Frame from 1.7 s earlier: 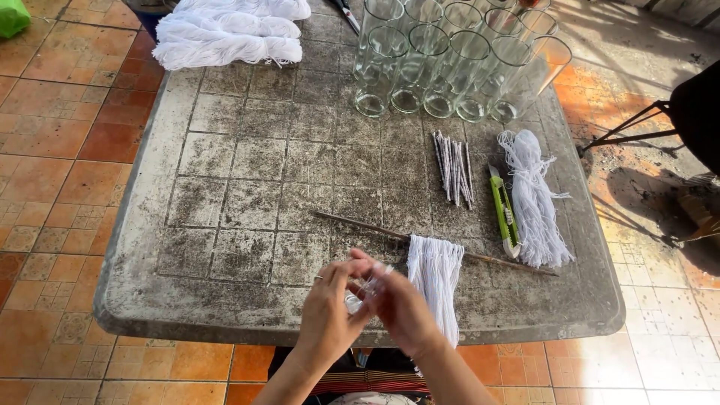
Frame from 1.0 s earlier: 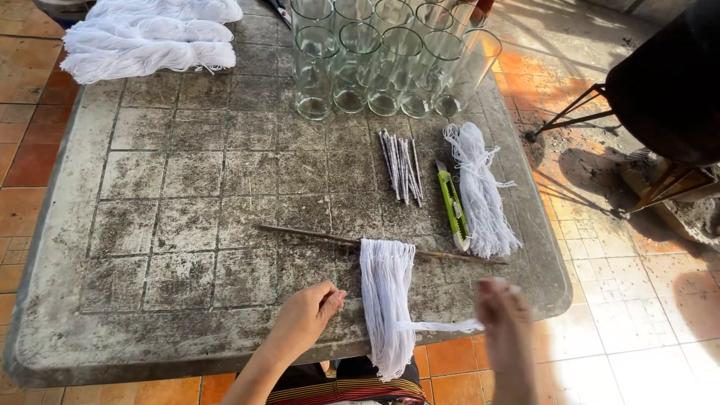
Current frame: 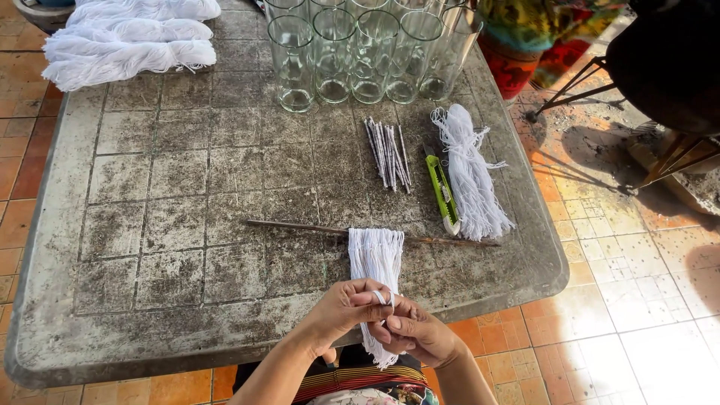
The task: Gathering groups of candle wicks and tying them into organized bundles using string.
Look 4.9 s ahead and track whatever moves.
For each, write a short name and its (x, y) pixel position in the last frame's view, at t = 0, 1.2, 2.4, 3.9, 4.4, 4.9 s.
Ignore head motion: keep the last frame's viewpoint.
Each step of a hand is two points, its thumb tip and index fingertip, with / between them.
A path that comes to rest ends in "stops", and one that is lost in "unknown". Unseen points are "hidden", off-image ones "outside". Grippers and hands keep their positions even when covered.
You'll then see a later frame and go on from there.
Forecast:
thick tied skein of white wick string: (469, 174) (469, 174) (469, 174) (469, 174) (468, 162) (495, 231)
thin bunch of white wicks: (381, 306) (384, 298) (389, 284) (426, 289) (454, 270) (453, 269)
left hand: (390, 309)/(392, 305) (381, 293)/(378, 294) (380, 291)/(390, 306) (390, 311)/(389, 308) (356, 289)/(356, 289) (389, 254)/(397, 251)
right hand: (390, 319)/(356, 303) (374, 327)/(352, 295) (395, 268)/(392, 270) (493, 241)/(481, 242) (458, 186)/(487, 184) (493, 229)/(483, 224)

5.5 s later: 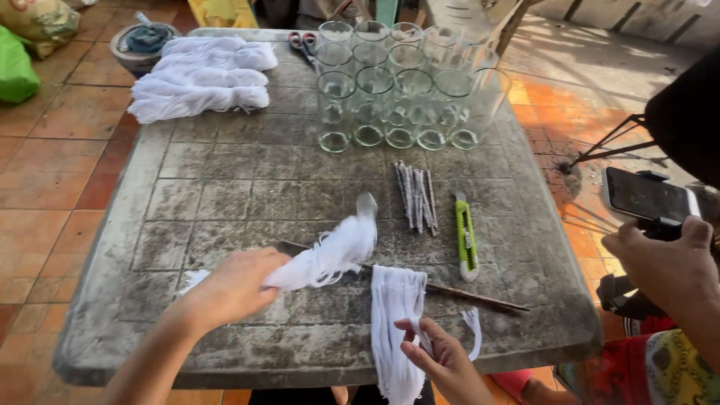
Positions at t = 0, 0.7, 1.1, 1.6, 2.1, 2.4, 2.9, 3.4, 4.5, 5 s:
thick tied skein of white wick string: (302, 266) (243, 292) (247, 292) (249, 292) (253, 286) stops
thin bunch of white wicks: (428, 341) (410, 347) (412, 348) (406, 342) outside (390, 335) (372, 338) (358, 325) stops
left hand: (275, 290)/(291, 269) (306, 315)/(311, 310) (303, 306)/(304, 296) (303, 308)/(306, 300) (284, 281)/(298, 271) (301, 316)/(318, 298) (242, 341)/(240, 333) (260, 349)/(260, 346) (268, 326)/(263, 321) (270, 324)/(264, 309)
right hand: (406, 343)/(398, 325) (338, 315)/(343, 306) (342, 321)/(347, 320) (337, 316)/(340, 312) (499, 177)/(486, 191) (503, 181)/(490, 194) (416, 199)/(414, 192) (285, 331)/(290, 332) (299, 336)/(306, 325) (286, 340)/(293, 313)

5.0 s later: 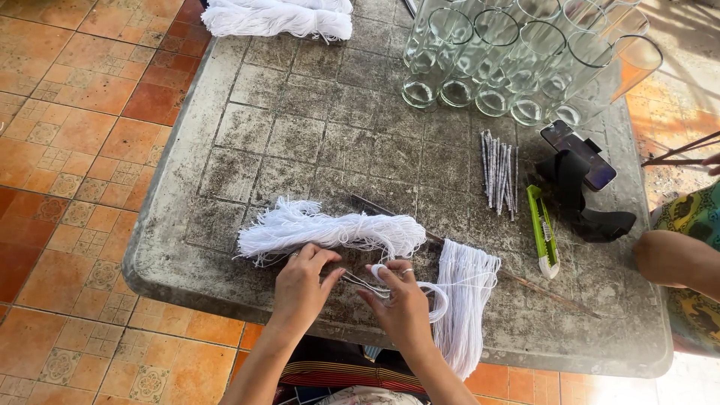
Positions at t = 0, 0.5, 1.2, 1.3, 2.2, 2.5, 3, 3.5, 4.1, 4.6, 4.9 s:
thin bunch of white wicks: (433, 295) (435, 298) (480, 310) (488, 312) (473, 312) (458, 310) (428, 289) (429, 285) (503, 308) (518, 313) (510, 310)
left hand: (342, 274)/(337, 258) (332, 269)/(326, 267) (372, 282)/(382, 283) (357, 283)/(368, 280) (366, 277)/(369, 263) (365, 273)/(361, 263) (412, 291)/(406, 289) (407, 287)/(404, 281) (313, 271)/(317, 274) (371, 274)/(380, 278) (373, 273)/(374, 264)
right hand: (358, 293)/(368, 268) (355, 280)/(359, 273) (492, 265)/(498, 265) (512, 272)/(513, 277) (481, 280)/(484, 264) (454, 288)/(449, 283) (415, 293)/(409, 292) (415, 285)/(410, 291) (549, 261)/(539, 264) (551, 270)/(550, 277) (558, 278)/(559, 294)

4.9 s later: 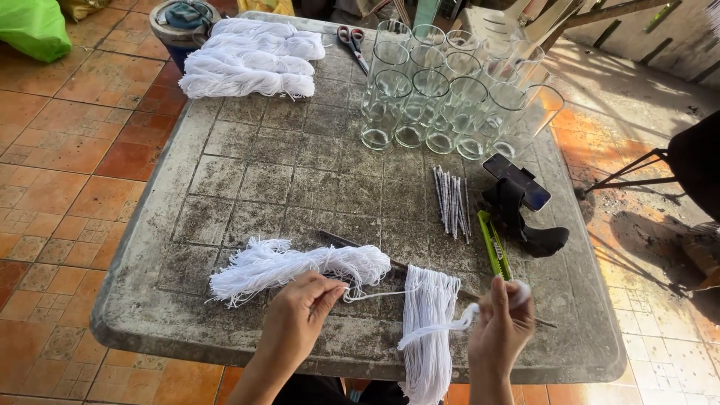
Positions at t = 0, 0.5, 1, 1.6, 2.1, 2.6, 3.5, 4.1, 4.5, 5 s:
thin bunch of white wicks: (465, 320) (400, 297) (406, 322) (396, 310) (400, 308) (403, 311) (397, 307) (390, 310) stops
left hand: (338, 297)/(339, 288) (350, 305)/(348, 297) (361, 316)/(368, 309) (370, 314)/(365, 297) (382, 316)/(374, 311) (376, 320)/(373, 307) (358, 298)/(360, 307) (361, 316)/(359, 320) (366, 314)/(365, 322) (364, 316)/(363, 316)
right hand: (500, 285)/(503, 300) (371, 303)/(370, 299) (375, 332)/(371, 326) (376, 317)/(377, 314) (381, 311)/(387, 303) (382, 312)/(394, 307) (381, 308)/(381, 315) (372, 319)/(373, 321) (373, 318)/(376, 321) (384, 316)/(372, 296)

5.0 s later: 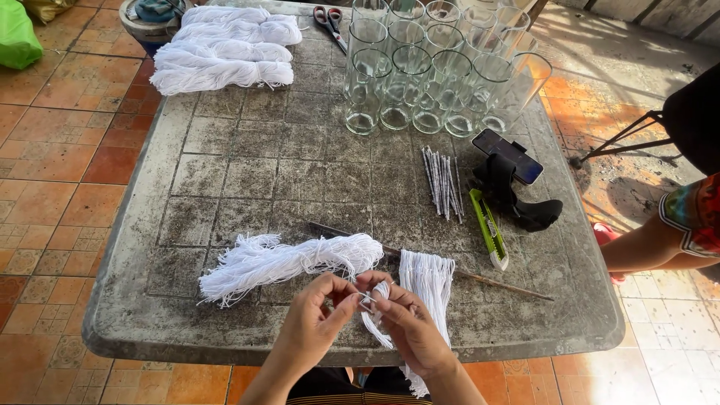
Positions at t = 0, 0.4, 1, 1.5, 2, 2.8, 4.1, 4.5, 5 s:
thin bunch of white wicks: (378, 301) (385, 297) (381, 303) (397, 297) (409, 289) (393, 269) (453, 315) (414, 308) (380, 288)
left hand: (355, 305)/(354, 305) (386, 305)/(383, 298) (359, 326)/(341, 282) (321, 324)/(320, 343) (338, 271)/(342, 265) (359, 278)/(377, 289) (301, 302)/(297, 296) (313, 329)/(309, 323) (352, 304)/(352, 292)
right hand: (373, 304)/(360, 284) (398, 277)/(376, 267) (408, 273)/(386, 265) (485, 268)/(474, 275) (359, 265)/(367, 268) (376, 288)/(378, 283) (450, 265)/(456, 268) (341, 319)/(349, 309) (356, 297)/(362, 297)

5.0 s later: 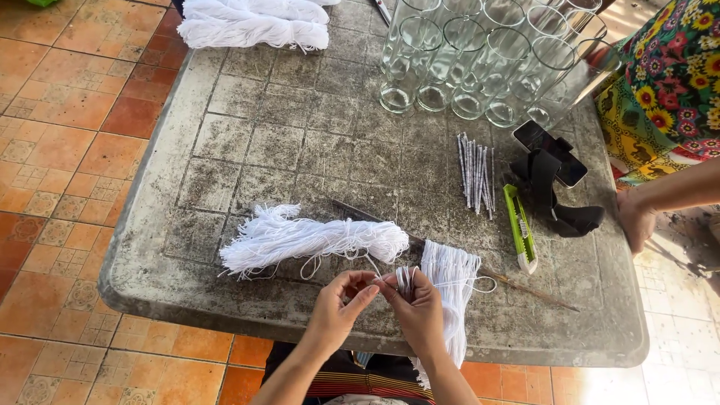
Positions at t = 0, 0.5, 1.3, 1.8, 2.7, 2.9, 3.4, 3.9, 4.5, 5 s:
thin bunch of white wicks: (405, 281) (401, 278) (398, 279) (394, 287) (479, 276) (409, 272) (397, 289) (417, 298) (419, 288) (410, 285)
left hand: (375, 294)/(375, 281) (382, 299)/(380, 294) (379, 290)/(387, 274) (371, 291)/(374, 257) (319, 271)/(318, 264) (362, 287)/(362, 279) (384, 306)/(393, 308) (394, 303)/(394, 299) (392, 292)/(385, 290) (390, 294)/(391, 284)
right hand: (380, 287)/(386, 287) (390, 285)/(382, 275) (387, 284)/(386, 296) (380, 297)/(384, 303) (475, 253)/(469, 263) (380, 291)/(387, 267) (381, 305)/(374, 295) (404, 303)/(405, 299) (398, 297)/(400, 289) (401, 286)/(404, 295)

